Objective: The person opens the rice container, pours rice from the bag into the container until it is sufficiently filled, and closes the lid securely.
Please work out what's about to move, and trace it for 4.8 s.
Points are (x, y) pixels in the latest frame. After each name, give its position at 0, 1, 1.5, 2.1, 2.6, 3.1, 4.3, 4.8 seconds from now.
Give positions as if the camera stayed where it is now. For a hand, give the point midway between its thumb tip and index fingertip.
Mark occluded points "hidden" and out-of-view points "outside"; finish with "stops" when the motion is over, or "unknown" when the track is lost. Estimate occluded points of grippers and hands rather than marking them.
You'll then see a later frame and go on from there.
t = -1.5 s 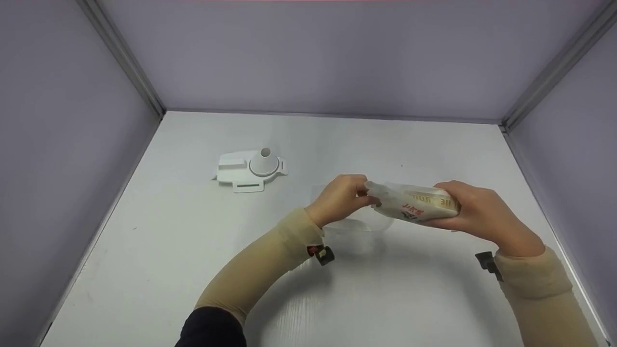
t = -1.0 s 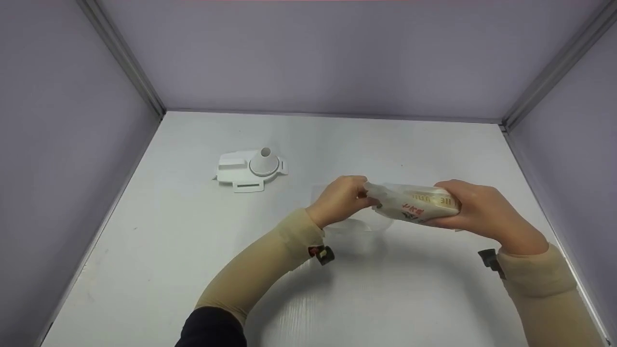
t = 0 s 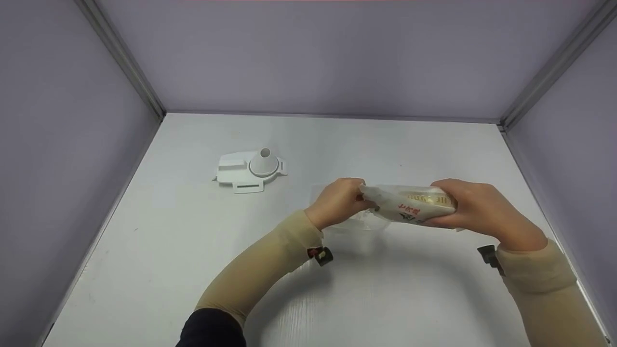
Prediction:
right hand: (428, 209) (427, 209) (427, 208) (424, 207) (419, 205) (416, 205) (412, 208) (413, 210)

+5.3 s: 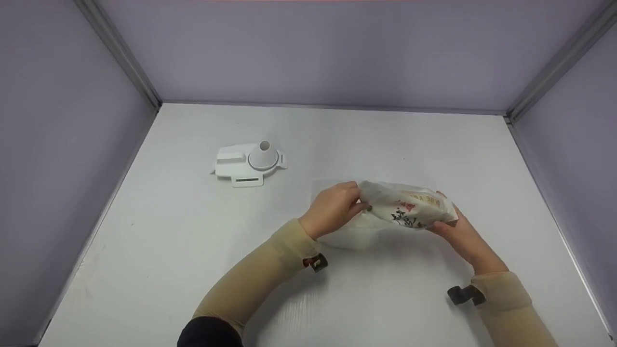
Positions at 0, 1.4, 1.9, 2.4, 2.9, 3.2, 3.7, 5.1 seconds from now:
white printed rice bag: (409, 206) (422, 200) (417, 197) (419, 193) (412, 192) (410, 191) (405, 191) (396, 193)
left hand: (366, 206) (371, 198) (368, 196) (368, 192) (362, 189) (359, 188) (354, 189) (347, 192)
right hand: (431, 209) (436, 212) (432, 206) (434, 201) (429, 199) (426, 200) (421, 201) (412, 203)

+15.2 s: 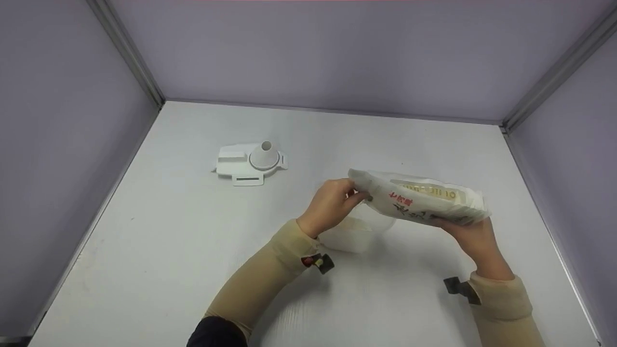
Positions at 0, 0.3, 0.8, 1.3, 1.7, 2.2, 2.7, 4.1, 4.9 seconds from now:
white printed rice bag: (420, 200) (421, 200) (422, 201) (423, 201) (422, 203) (421, 203) (431, 202) (439, 205) (435, 205)
left hand: (368, 194) (369, 194) (370, 194) (370, 195) (372, 197) (372, 198) (377, 197) (385, 196) (382, 196)
right hand: (434, 209) (434, 209) (435, 210) (437, 210) (438, 213) (437, 212) (446, 211) (454, 214) (452, 213)

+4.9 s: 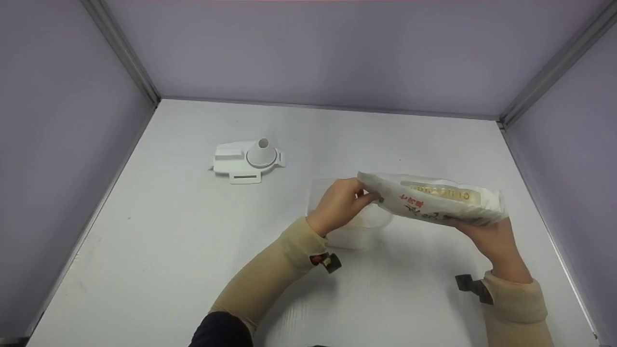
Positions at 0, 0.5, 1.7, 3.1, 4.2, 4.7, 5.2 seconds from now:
white printed rice bag: (433, 200) (433, 201) (434, 206) (416, 202) (406, 199) (397, 198) (389, 198)
left hand: (380, 192) (380, 194) (381, 201) (365, 197) (356, 193) (347, 194) (341, 193)
right hand: (450, 209) (449, 210) (451, 214) (434, 208) (423, 205) (413, 204) (408, 205)

